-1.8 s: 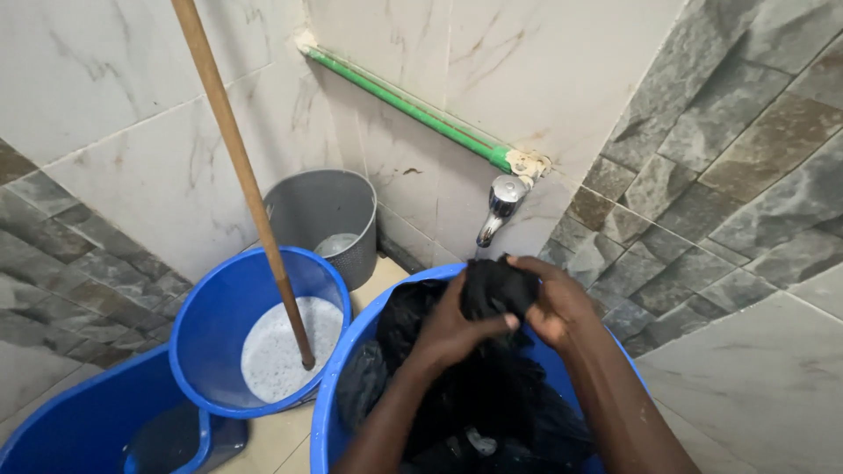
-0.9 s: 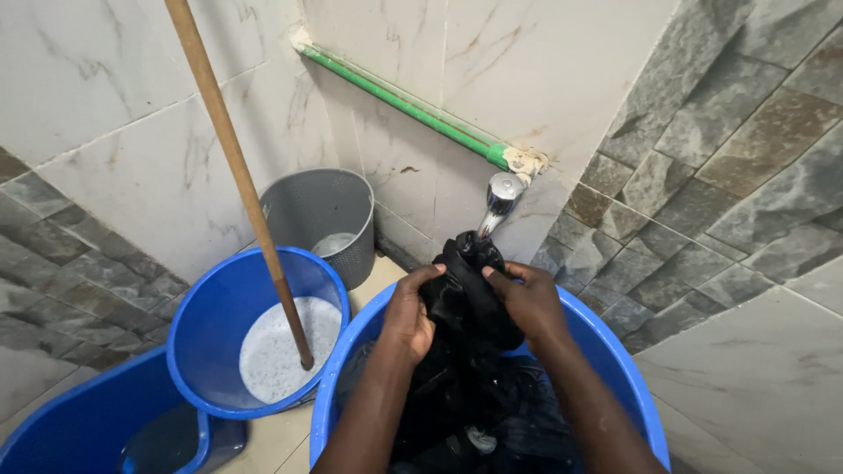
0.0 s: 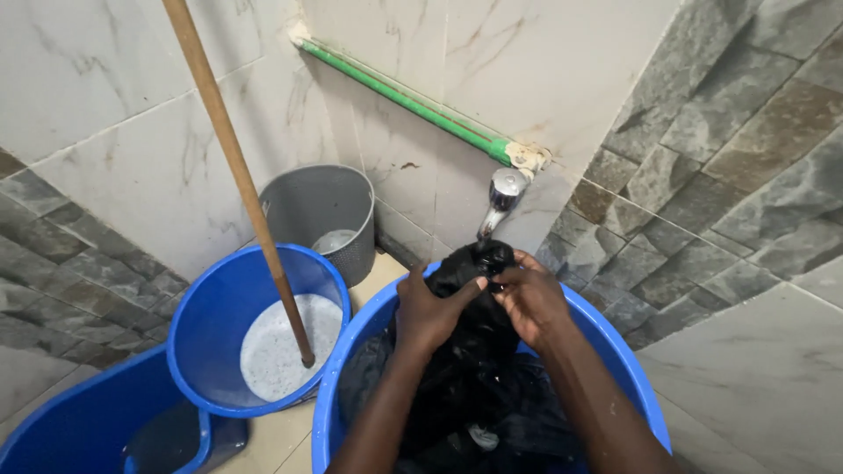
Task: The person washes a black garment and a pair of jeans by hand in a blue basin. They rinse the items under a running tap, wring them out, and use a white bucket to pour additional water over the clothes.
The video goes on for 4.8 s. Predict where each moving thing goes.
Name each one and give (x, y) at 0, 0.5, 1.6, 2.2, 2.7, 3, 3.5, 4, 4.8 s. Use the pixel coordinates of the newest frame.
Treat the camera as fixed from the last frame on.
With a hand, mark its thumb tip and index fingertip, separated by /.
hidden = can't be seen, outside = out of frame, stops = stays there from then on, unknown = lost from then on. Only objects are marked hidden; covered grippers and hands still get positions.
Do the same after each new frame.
left hand: (484, 278)/(426, 263) (428, 267)/(410, 250) (485, 276)/(451, 248) (468, 270)/(436, 251) (461, 258)/(430, 251) (461, 272)/(430, 248) (457, 278)/(437, 260) (465, 273)/(439, 247) (475, 265)/(469, 244)
right hand: (496, 279)/(498, 256) (513, 280)/(516, 231) (504, 271)/(506, 236) (497, 274)/(503, 232) (501, 258)/(514, 256) (507, 271)/(504, 260) (499, 262)/(510, 250) (496, 266)/(498, 256) (483, 266)/(494, 253)

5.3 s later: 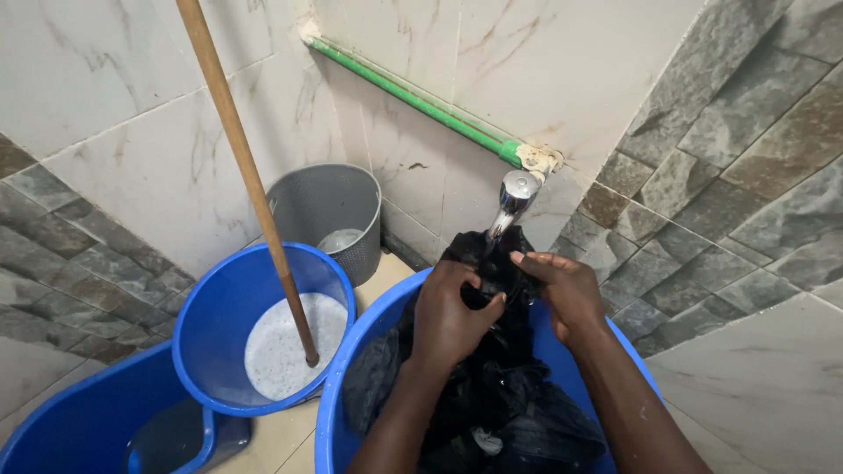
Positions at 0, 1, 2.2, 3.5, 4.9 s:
black garment: (498, 323) (489, 309) (489, 318) (501, 321) (510, 343)
left hand: (502, 299)/(478, 290) (449, 264)/(453, 254) (478, 260)/(465, 255) (488, 281)/(483, 283) (504, 307)/(524, 321)
right hand: (518, 260)/(526, 256) (516, 272)/(519, 251) (498, 285)/(496, 254) (497, 250)/(512, 247) (528, 303)/(516, 266)

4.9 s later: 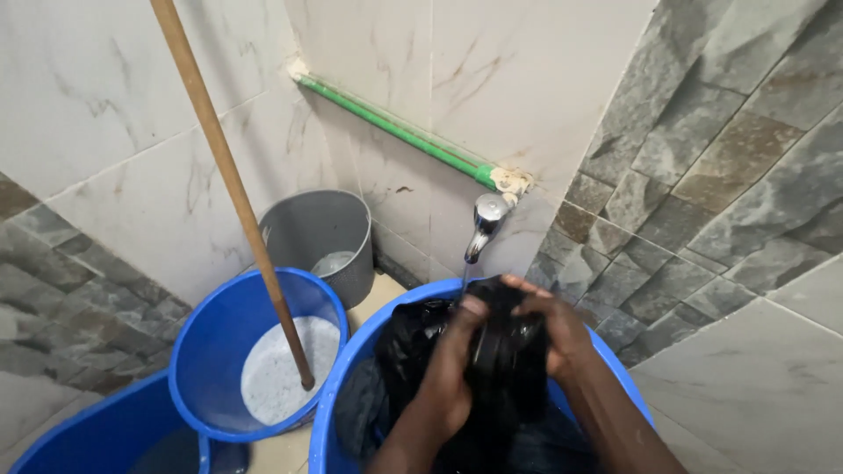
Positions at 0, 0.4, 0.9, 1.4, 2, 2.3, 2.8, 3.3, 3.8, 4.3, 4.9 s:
black garment: (498, 355) (490, 366) (464, 332) (483, 345) (476, 344) (475, 347) (480, 364) (495, 337) (473, 355) (506, 355) (495, 374)
left hand: (489, 321)/(510, 333) (456, 307)/(461, 305) (510, 305)/(524, 295) (482, 355)/(429, 283) (479, 317)/(446, 306) (480, 324)/(486, 308) (485, 346)/(495, 300) (533, 366)/(510, 285) (488, 382)/(496, 331) (536, 374)/(531, 347) (522, 391)/(527, 365)
right hand: (515, 316)/(503, 281) (561, 368)/(536, 357) (506, 363)/(521, 279) (505, 322)/(509, 273) (476, 315)/(480, 266) (484, 307)/(484, 276) (484, 311)/(481, 264) (522, 282)/(518, 247) (505, 285)/(487, 254) (476, 295)/(491, 271) (508, 321)/(477, 288)

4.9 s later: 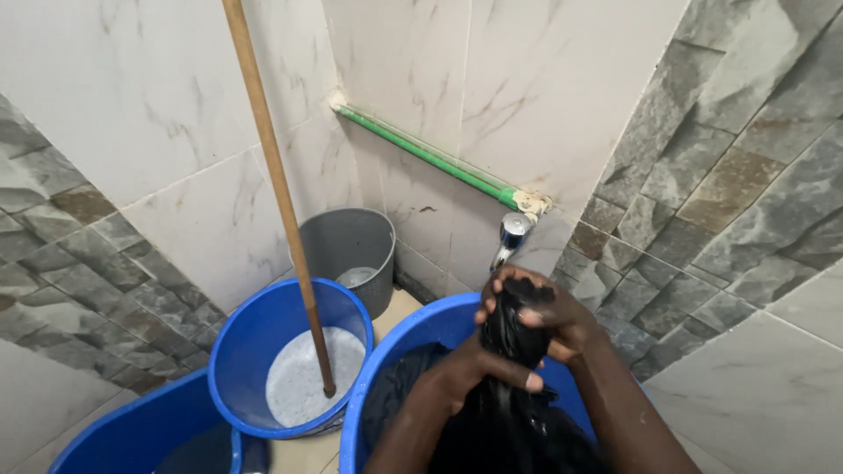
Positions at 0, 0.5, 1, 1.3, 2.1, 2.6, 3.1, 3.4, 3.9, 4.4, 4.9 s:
black garment: (514, 369) (510, 392) (492, 378) (493, 359) (510, 370) (512, 387) (497, 334) (500, 321) (528, 315) (513, 317) (450, 297)
left hand: (537, 385)/(541, 364) (535, 363)/(516, 358) (497, 330)/(487, 334) (512, 349)/(507, 328) (520, 332)/(507, 335) (511, 329)/(499, 325) (527, 304)/(513, 293) (543, 314)/(530, 312) (529, 372)/(525, 332) (532, 374)/(516, 365) (484, 301)/(472, 300)
right hand: (527, 319)/(498, 292) (484, 316)/(492, 306) (464, 298)/(472, 291) (488, 297)/(469, 274) (468, 298)/(487, 298) (502, 312)/(529, 275) (486, 343)/(506, 316) (491, 360)/(497, 342) (495, 349)/(492, 309) (478, 332)/(502, 321) (460, 414)/(506, 304)

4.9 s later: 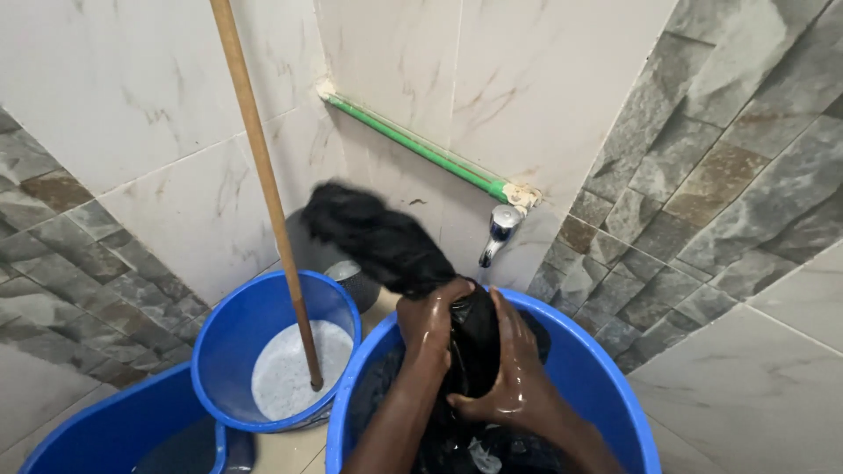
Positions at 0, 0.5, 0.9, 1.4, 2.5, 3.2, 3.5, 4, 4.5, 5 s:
black garment: (441, 283) (448, 285) (471, 268) (472, 257) (445, 246) (427, 236) (418, 226) (406, 239) (395, 251) (384, 250)
left hand: (475, 287)/(464, 286) (507, 310)/(502, 296) (517, 325)/(519, 291) (524, 376)/(526, 346) (523, 293)/(497, 281) (503, 356)/(500, 315) (507, 323)/(479, 300) (507, 326)/(487, 308) (508, 318)/(492, 302) (494, 309)/(475, 298)
right hand: (451, 398)/(497, 291) (479, 371)/(485, 321) (504, 353)/(497, 329) (499, 330)/(495, 311) (486, 346)/(500, 313) (492, 336)/(498, 291) (476, 342)/(492, 278) (442, 369)/(462, 295) (440, 361)/(451, 303) (444, 349)/(447, 306)

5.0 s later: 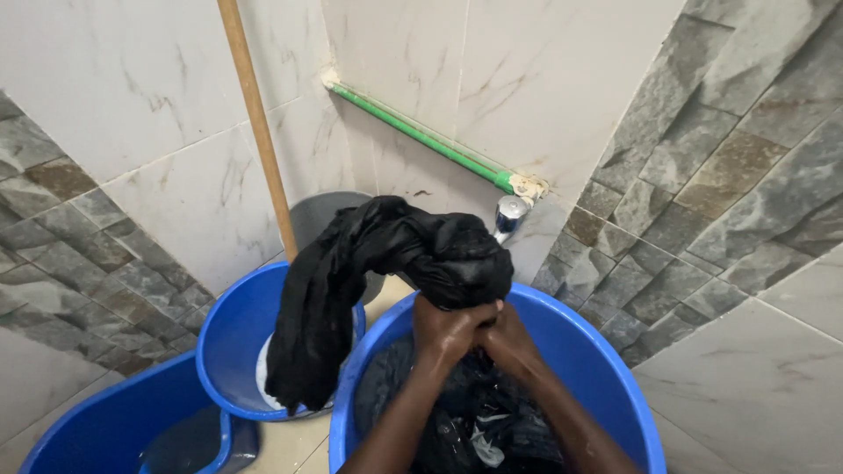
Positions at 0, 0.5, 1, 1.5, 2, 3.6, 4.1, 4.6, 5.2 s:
dark jeans: (464, 419) (464, 419) (464, 419) (464, 419) (464, 419) (464, 419) (464, 419) (464, 419) (499, 401)
left hand: (499, 297)/(480, 286) (477, 283)/(447, 267) (480, 292)/(454, 275) (476, 289)/(446, 278) (477, 291)/(443, 279) unknown
right hand: (448, 338)/(451, 295) (520, 228)/(512, 191) (512, 228)/(495, 201) (501, 214)/(504, 194) (512, 257)/(555, 217) (514, 267)/(501, 257) (514, 275)/(500, 266) (513, 283)/(500, 273) (495, 299)/(491, 287)

